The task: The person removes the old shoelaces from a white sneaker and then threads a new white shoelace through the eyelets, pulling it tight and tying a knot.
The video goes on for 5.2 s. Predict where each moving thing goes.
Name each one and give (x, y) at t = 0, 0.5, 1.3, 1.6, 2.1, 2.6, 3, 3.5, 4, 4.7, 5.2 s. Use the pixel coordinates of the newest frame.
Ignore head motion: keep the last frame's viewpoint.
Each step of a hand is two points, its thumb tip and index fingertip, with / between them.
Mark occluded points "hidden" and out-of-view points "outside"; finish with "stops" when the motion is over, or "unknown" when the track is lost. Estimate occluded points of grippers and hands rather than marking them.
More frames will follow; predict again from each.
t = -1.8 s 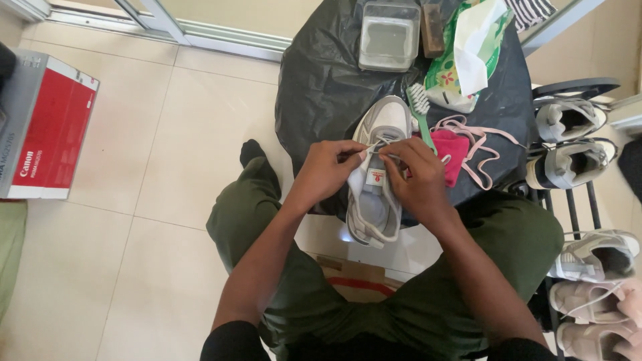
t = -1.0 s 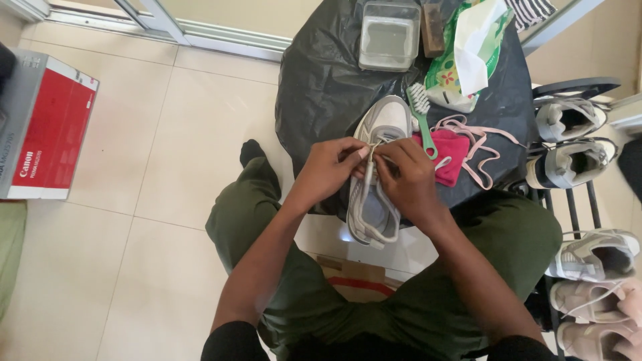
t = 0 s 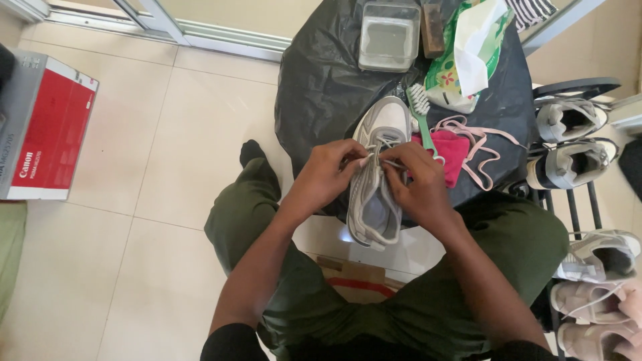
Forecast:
left hand: (364, 163)/(367, 156) (352, 169)/(372, 158) (341, 179)/(372, 160) (352, 181)/(371, 161) (362, 169)/(379, 160) (376, 175)/(378, 161) (364, 170)/(368, 173) (383, 178)/(373, 163) (367, 168)/(381, 156) (369, 166)/(377, 162) (363, 178)/(377, 161)

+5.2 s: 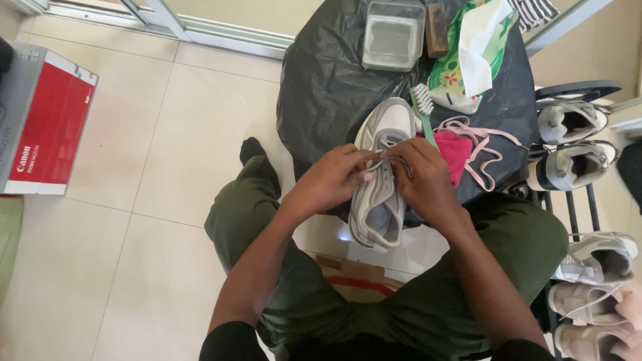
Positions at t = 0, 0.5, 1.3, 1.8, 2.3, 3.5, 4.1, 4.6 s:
left hand: (365, 177)/(380, 160) (365, 176)/(382, 160) (367, 191)/(384, 159) (364, 179)/(381, 161) (370, 168)/(383, 159) (362, 162)/(361, 148) (359, 147)/(368, 143) (375, 171)/(401, 160)
right hand: (392, 156)/(386, 155) (394, 158)/(385, 156) (394, 159)/(382, 155) (394, 159)/(381, 158) (388, 164)/(380, 159) (377, 168)/(374, 156) (374, 169)/(374, 158) (400, 153)/(392, 130)

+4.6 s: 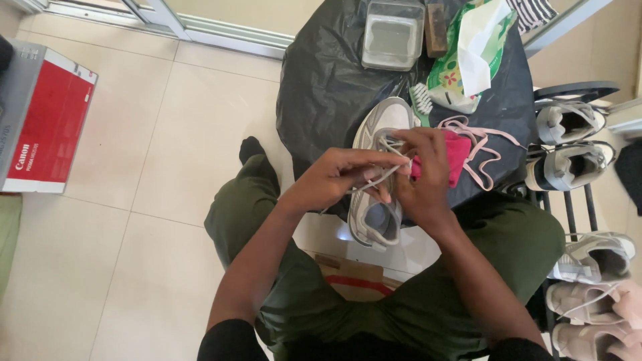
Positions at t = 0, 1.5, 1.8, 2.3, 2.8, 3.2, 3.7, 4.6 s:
left hand: (374, 170)/(399, 159) (364, 150)/(377, 146) (362, 148)/(376, 142) (371, 157)/(391, 160) (384, 166)/(388, 157) (386, 165)/(390, 162) (388, 161)/(394, 157) (390, 164)/(391, 154)
right hand: (399, 152)/(391, 129) (413, 155)/(410, 149) (397, 168)/(395, 166) (394, 171)/(391, 167) (404, 175)/(401, 164) (407, 175)/(405, 155) (406, 173)/(404, 164) (400, 167)/(399, 158)

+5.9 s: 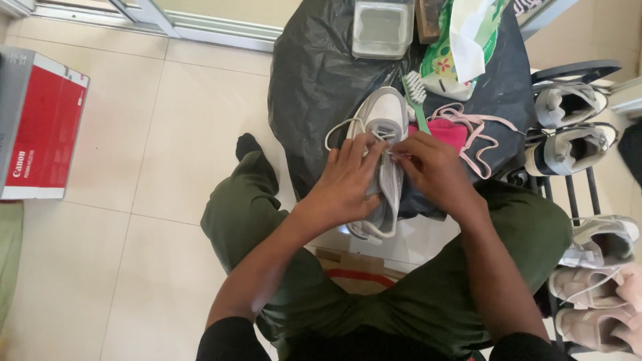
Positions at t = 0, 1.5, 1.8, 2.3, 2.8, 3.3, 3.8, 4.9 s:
left hand: (374, 198)/(387, 141) (360, 166)/(359, 152) (363, 165)/(360, 153) (361, 160)/(360, 151) (406, 169)/(411, 152) (392, 171)/(396, 164) (370, 175)/(372, 137) (352, 162)/(362, 156)
right hand: (398, 162)/(393, 153) (431, 151)/(427, 151) (456, 149)/(449, 140) (536, 111)/(543, 123) (406, 154)/(410, 155) (438, 158)/(424, 146) (472, 129)/(461, 119) (378, 157)/(379, 150)

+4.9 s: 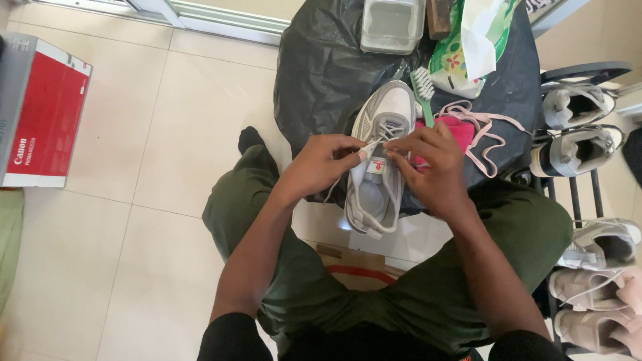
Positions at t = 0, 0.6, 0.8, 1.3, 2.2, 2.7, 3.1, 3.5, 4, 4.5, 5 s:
left hand: (358, 156)/(368, 150) (360, 157)/(368, 153) (362, 158)/(370, 153) (365, 150)/(375, 150) (363, 160)/(361, 160) (367, 153)/(373, 150) (353, 158)/(357, 160) (351, 175)/(353, 166) (354, 187)/(348, 188) (375, 171)/(373, 151) (347, 180)/(371, 154)
right hand: (385, 152)/(387, 145) (386, 158)/(386, 154) (382, 154)/(381, 152) (379, 150)/(379, 148) (370, 185)/(377, 152) (386, 161)/(380, 148) (404, 151)/(391, 147) (403, 150)/(394, 145) (404, 150)/(401, 136) (407, 152)/(398, 131) (413, 153)/(403, 133)

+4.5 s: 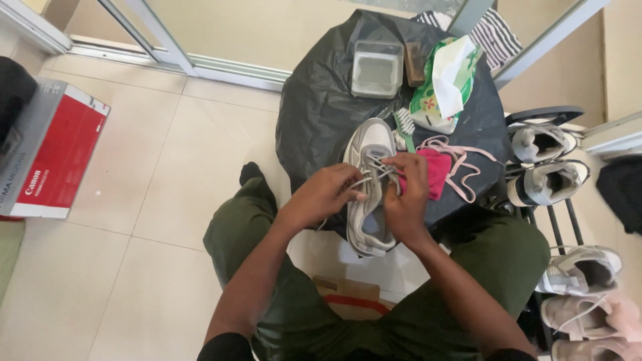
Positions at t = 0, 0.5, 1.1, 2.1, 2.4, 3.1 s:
left hand: (363, 199)/(361, 182) (339, 207)/(360, 184) (343, 223)/(337, 219) (354, 179)/(355, 177) (366, 185)/(365, 181) (346, 185)/(344, 179)
right hand: (391, 183)/(381, 164) (395, 183)/(385, 165) (408, 187)/(395, 165) (409, 181)/(394, 162) stops

